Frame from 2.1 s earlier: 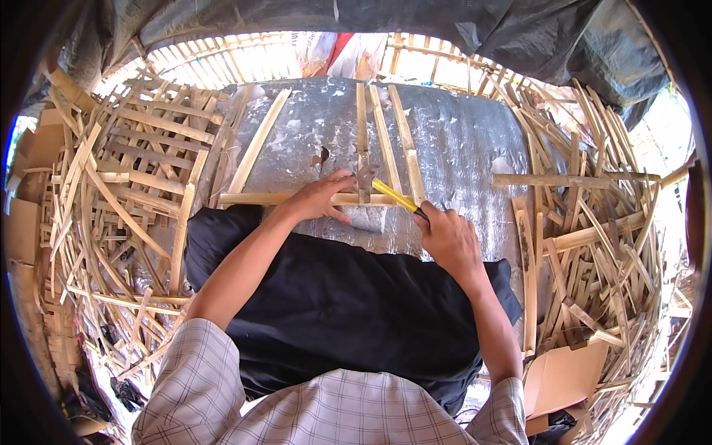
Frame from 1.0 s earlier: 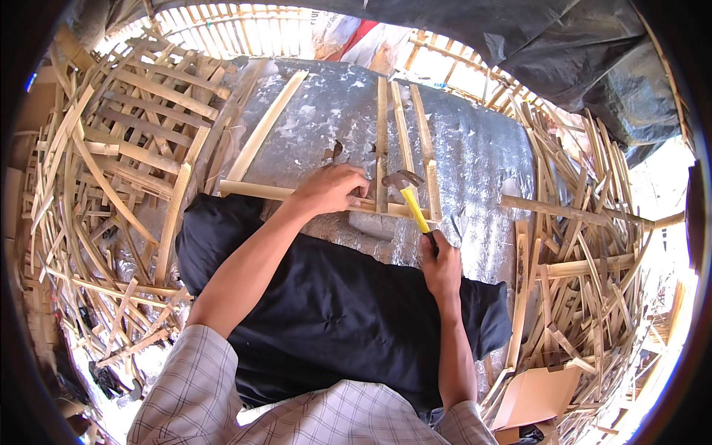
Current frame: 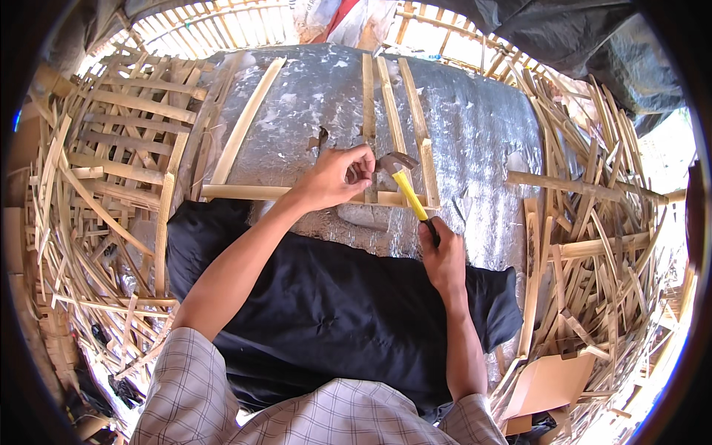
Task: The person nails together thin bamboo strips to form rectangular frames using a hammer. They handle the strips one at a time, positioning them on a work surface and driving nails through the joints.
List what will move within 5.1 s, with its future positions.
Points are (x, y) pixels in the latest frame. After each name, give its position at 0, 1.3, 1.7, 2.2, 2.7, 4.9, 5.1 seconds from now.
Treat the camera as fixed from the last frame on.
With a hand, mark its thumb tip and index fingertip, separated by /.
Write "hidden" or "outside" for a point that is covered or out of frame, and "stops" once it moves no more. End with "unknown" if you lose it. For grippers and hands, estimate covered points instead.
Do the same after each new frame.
claw hammer with yellow and black handle: (411, 195) (425, 199) (423, 203) (425, 197) (425, 201) (444, 187) (447, 185)
left hand: (370, 185)/(367, 174) (375, 193)/(364, 175) (377, 194)/(363, 175) (375, 193)/(358, 173) (378, 195)/(360, 174) (368, 209)/(390, 173) (365, 207)/(388, 179)
right hand: (421, 226)/(430, 233) (439, 232)/(447, 238) (444, 232)/(453, 233) (441, 233)/(450, 235) (440, 238)/(449, 232) (443, 219)/(448, 232) (446, 218)/(449, 232)

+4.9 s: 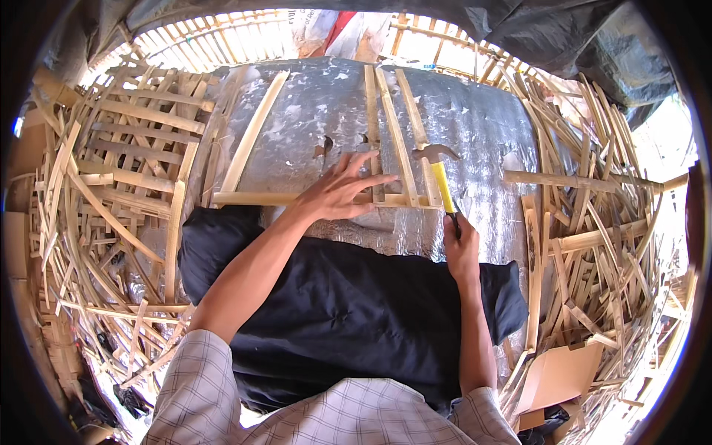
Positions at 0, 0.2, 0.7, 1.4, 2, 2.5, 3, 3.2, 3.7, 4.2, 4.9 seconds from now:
claw hammer with yellow and black handle: (444, 187) (447, 185) (440, 185) (437, 187) (434, 188) (432, 189) stops
left hand: (373, 211)/(393, 176) (371, 210)/(391, 182) (369, 208)/(387, 188) (357, 193)/(381, 186) (360, 196)/(383, 187) (360, 196)/(382, 187) (364, 194)/(382, 183) (365, 199)/(379, 185) (367, 212)/(376, 184) (360, 202)/(369, 185) (360, 201)/(370, 186)

